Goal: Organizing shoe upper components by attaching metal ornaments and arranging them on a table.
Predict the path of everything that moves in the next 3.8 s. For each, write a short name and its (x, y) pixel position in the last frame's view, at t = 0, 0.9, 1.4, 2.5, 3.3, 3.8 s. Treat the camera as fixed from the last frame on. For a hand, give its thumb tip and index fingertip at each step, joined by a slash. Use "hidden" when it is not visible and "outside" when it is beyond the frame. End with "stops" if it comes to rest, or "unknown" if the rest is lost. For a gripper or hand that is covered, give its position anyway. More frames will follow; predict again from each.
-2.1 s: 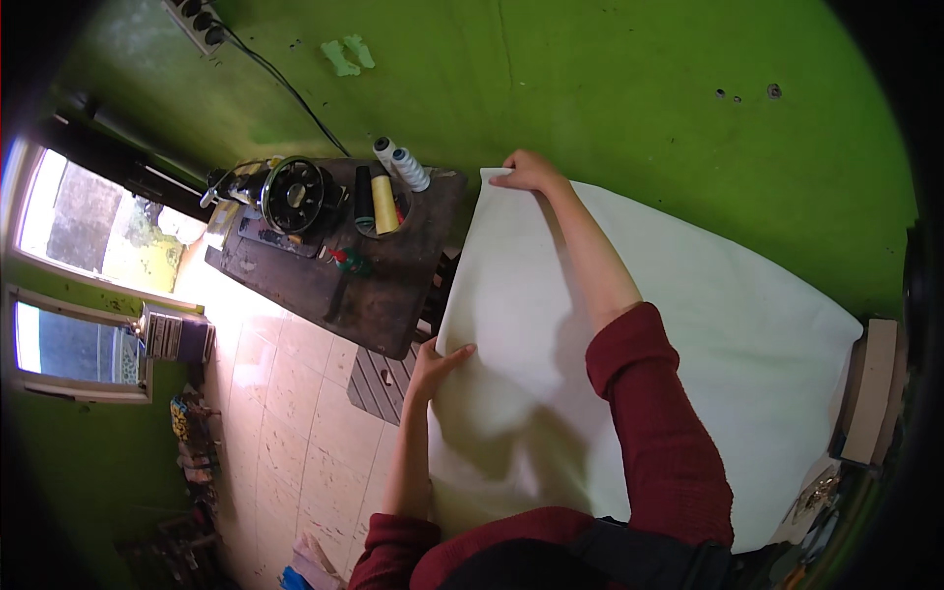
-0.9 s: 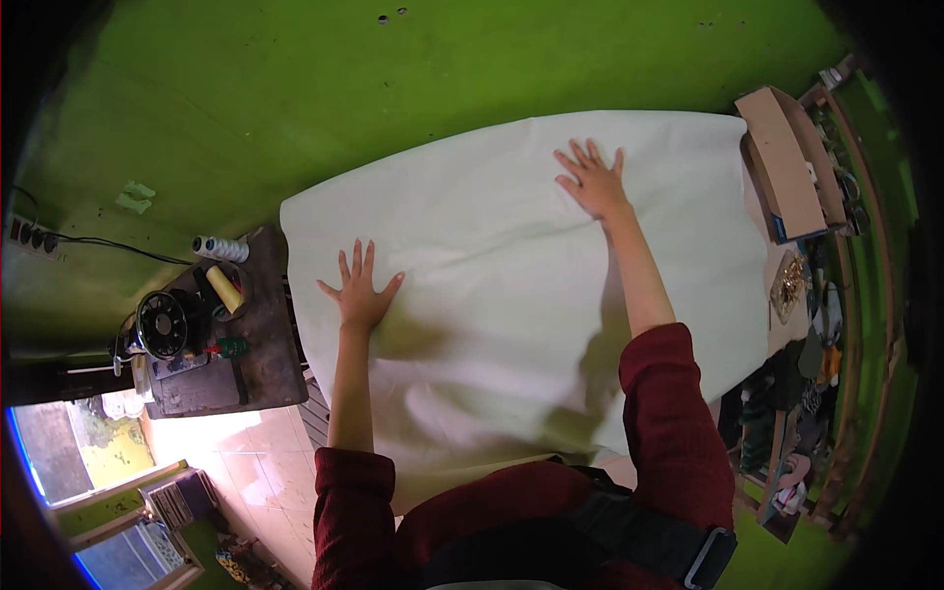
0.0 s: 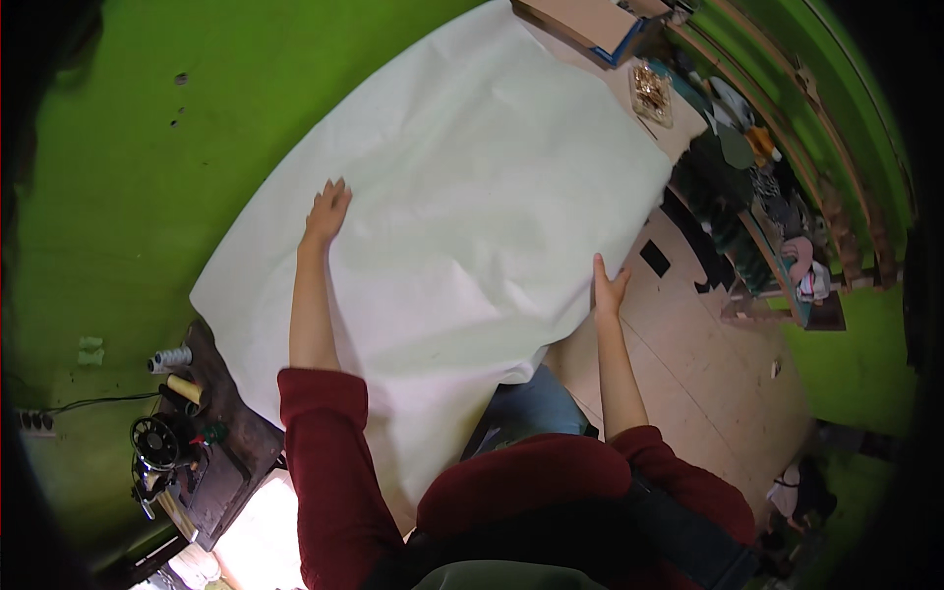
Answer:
large white sheet: (450, 236) (451, 252) (459, 259) (463, 257) (480, 242) (457, 204)
right hand: (589, 256)/(625, 256) (594, 325)/(594, 330) (609, 326)/(571, 323) (587, 354)/(580, 346) (609, 282)/(609, 266) (627, 198)/(624, 213)

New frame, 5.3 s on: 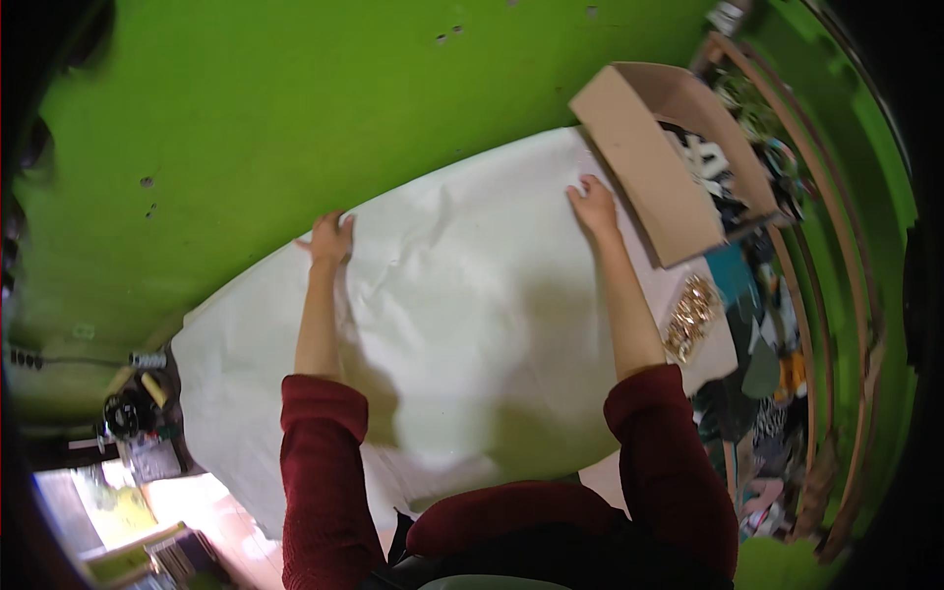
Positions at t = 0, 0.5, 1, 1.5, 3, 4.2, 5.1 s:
large white sheet: (435, 317) (412, 318) (422, 317) (420, 321) (355, 397) (368, 340) (415, 329)
left hand: (351, 218)/(342, 212) (344, 209)/(337, 215) (345, 214)/(339, 218) (348, 212)/(340, 217) (294, 489)/(279, 491) (280, 498)/(275, 493) (239, 412)/(218, 397)
right hand: (570, 191)/(581, 179) (569, 198)/(593, 210) (604, 175)/(611, 189) (599, 205)/(599, 212) (385, 357)/(367, 321) unknown

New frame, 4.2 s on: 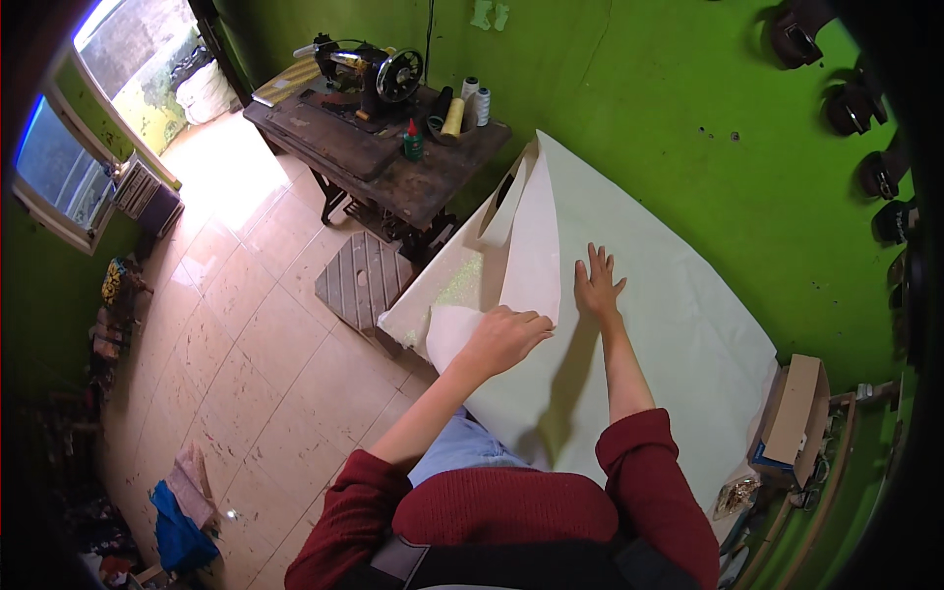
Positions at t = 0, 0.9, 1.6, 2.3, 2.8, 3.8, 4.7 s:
large white sheet: (619, 324) (603, 351) stops
beige shoe upper with silver ornament: hidden hidden hidden hidden (805, 446) (805, 446) (795, 427)
left hand: (547, 335)/(542, 327) (541, 243)/(538, 212) (520, 246)/(519, 225) (602, 380)/(614, 360) (730, 458)/(743, 454) (751, 478)/(780, 461) (752, 477)/(775, 466)

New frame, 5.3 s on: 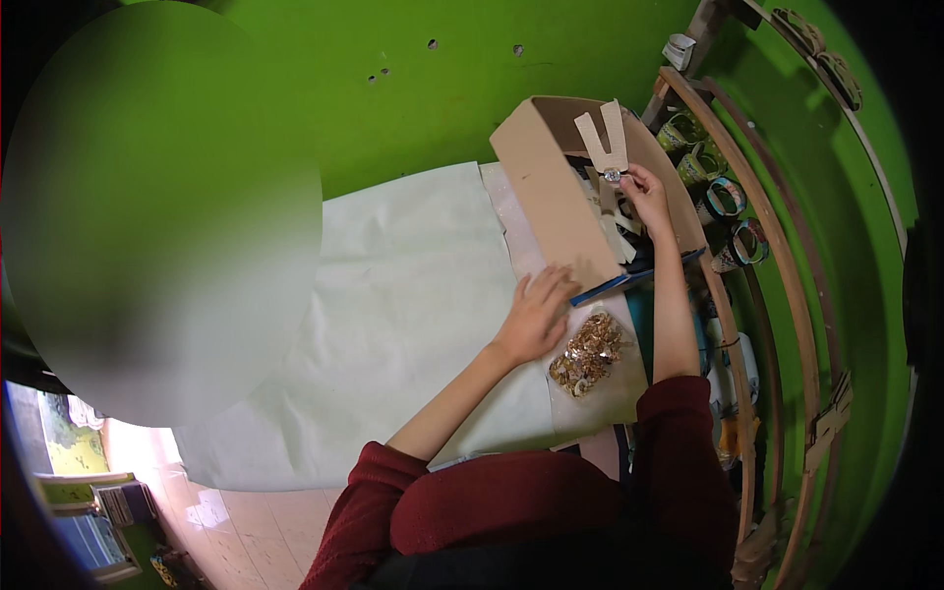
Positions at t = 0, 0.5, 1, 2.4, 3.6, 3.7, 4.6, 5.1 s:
beige shoe upper with silver ornament: (611, 177) (485, 248) (406, 243) (422, 200) stops
left hand: (563, 322)/(576, 282) (444, 290)/(405, 244) (386, 238)/(387, 246) (392, 218)/(395, 205) (408, 213)/(381, 200) (412, 212)/(383, 196) (391, 200)/(375, 188) (470, 283)/(471, 268)
right hand: (620, 179)/(617, 164) (513, 244)/(493, 235) (450, 235)/(462, 236) (459, 184)/(477, 182) (437, 193)/(466, 172) (444, 190)/(468, 167) (519, 170)/(516, 163) (577, 237)/(597, 207)

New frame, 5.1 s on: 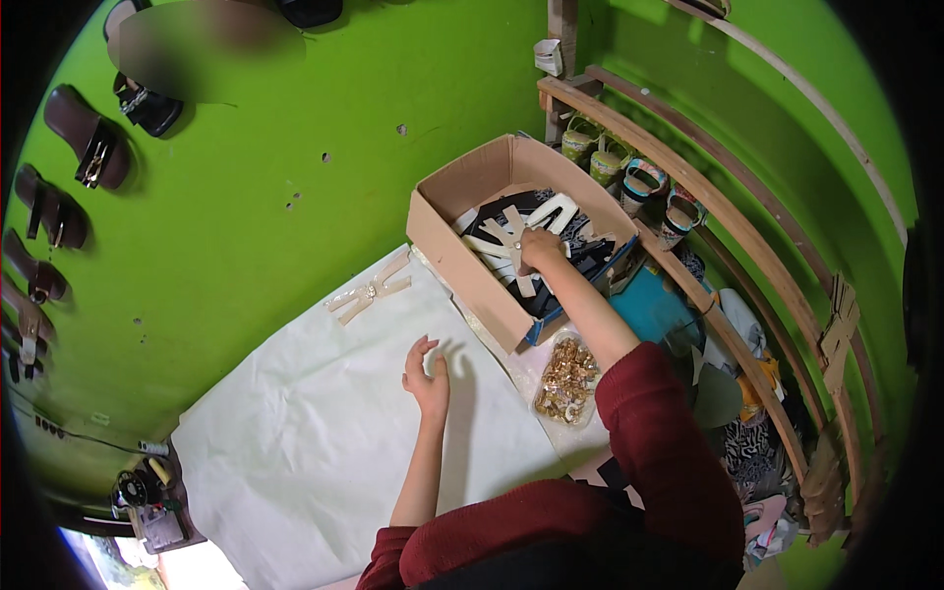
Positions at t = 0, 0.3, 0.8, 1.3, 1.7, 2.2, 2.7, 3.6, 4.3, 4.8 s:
beige shoe upper with gold ornament: (516, 245) (519, 245) (453, 331) (385, 348) (380, 314) (391, 325) (390, 329) (388, 327) (384, 320) (384, 320)
left hand: (435, 358)/(431, 345) (412, 372)/(411, 359) (414, 354)/(375, 297) (355, 347)/(361, 348) (355, 322)/(330, 330) (378, 342)/(354, 331) (379, 347)/(354, 335) (397, 339)/(372, 329) (362, 369)/(355, 356) (389, 394)/(364, 381)
right hand: (522, 277)/(532, 241) (524, 245)/(529, 230) (470, 315)/(457, 307) (420, 329)/(424, 325) (409, 293)/(417, 277) (417, 298)/(423, 278) (419, 303)/(428, 286) (399, 336)/(412, 305) (451, 294)/(463, 289) (442, 294)/(449, 290)

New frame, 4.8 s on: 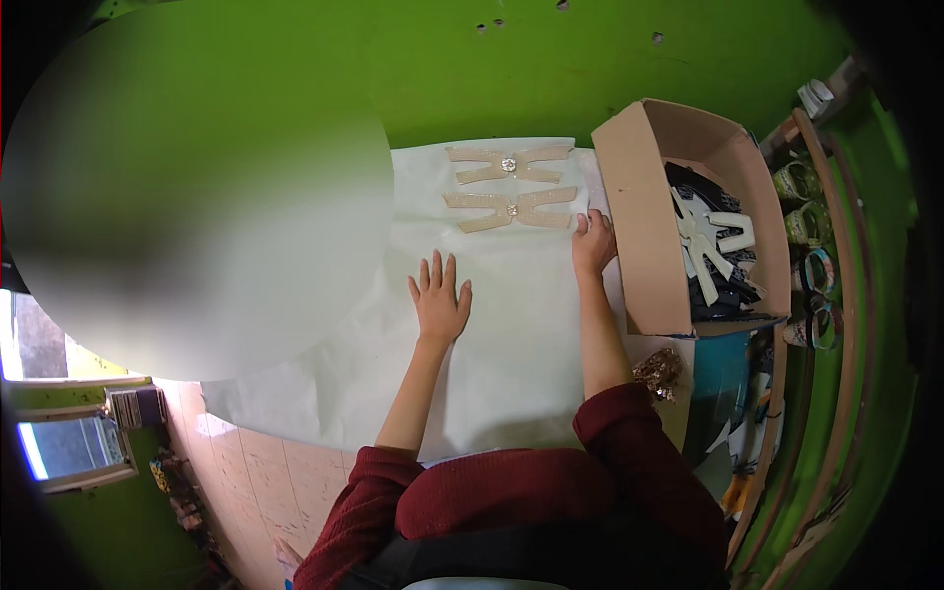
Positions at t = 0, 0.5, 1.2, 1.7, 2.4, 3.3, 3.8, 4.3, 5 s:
large white sheet: (406, 302) (406, 305) (385, 291) (381, 286) (397, 281) stops
left hand: (469, 284)/(449, 255) (463, 262)/(427, 228) (458, 271)/(429, 240) (465, 277)/(434, 244) (463, 276)/(452, 257) (509, 235)/(511, 210) (511, 233)/(515, 206) (509, 235)/(513, 212) (516, 216)/(511, 195)
right hand: (580, 215)/(588, 215) (591, 215)/(601, 209) (409, 147)/(416, 148) (415, 145)/(425, 147) (431, 147)/(430, 151) (517, 193)/(513, 165) (516, 192)/(509, 168) (509, 195)/(501, 176) (509, 233)/(504, 209)

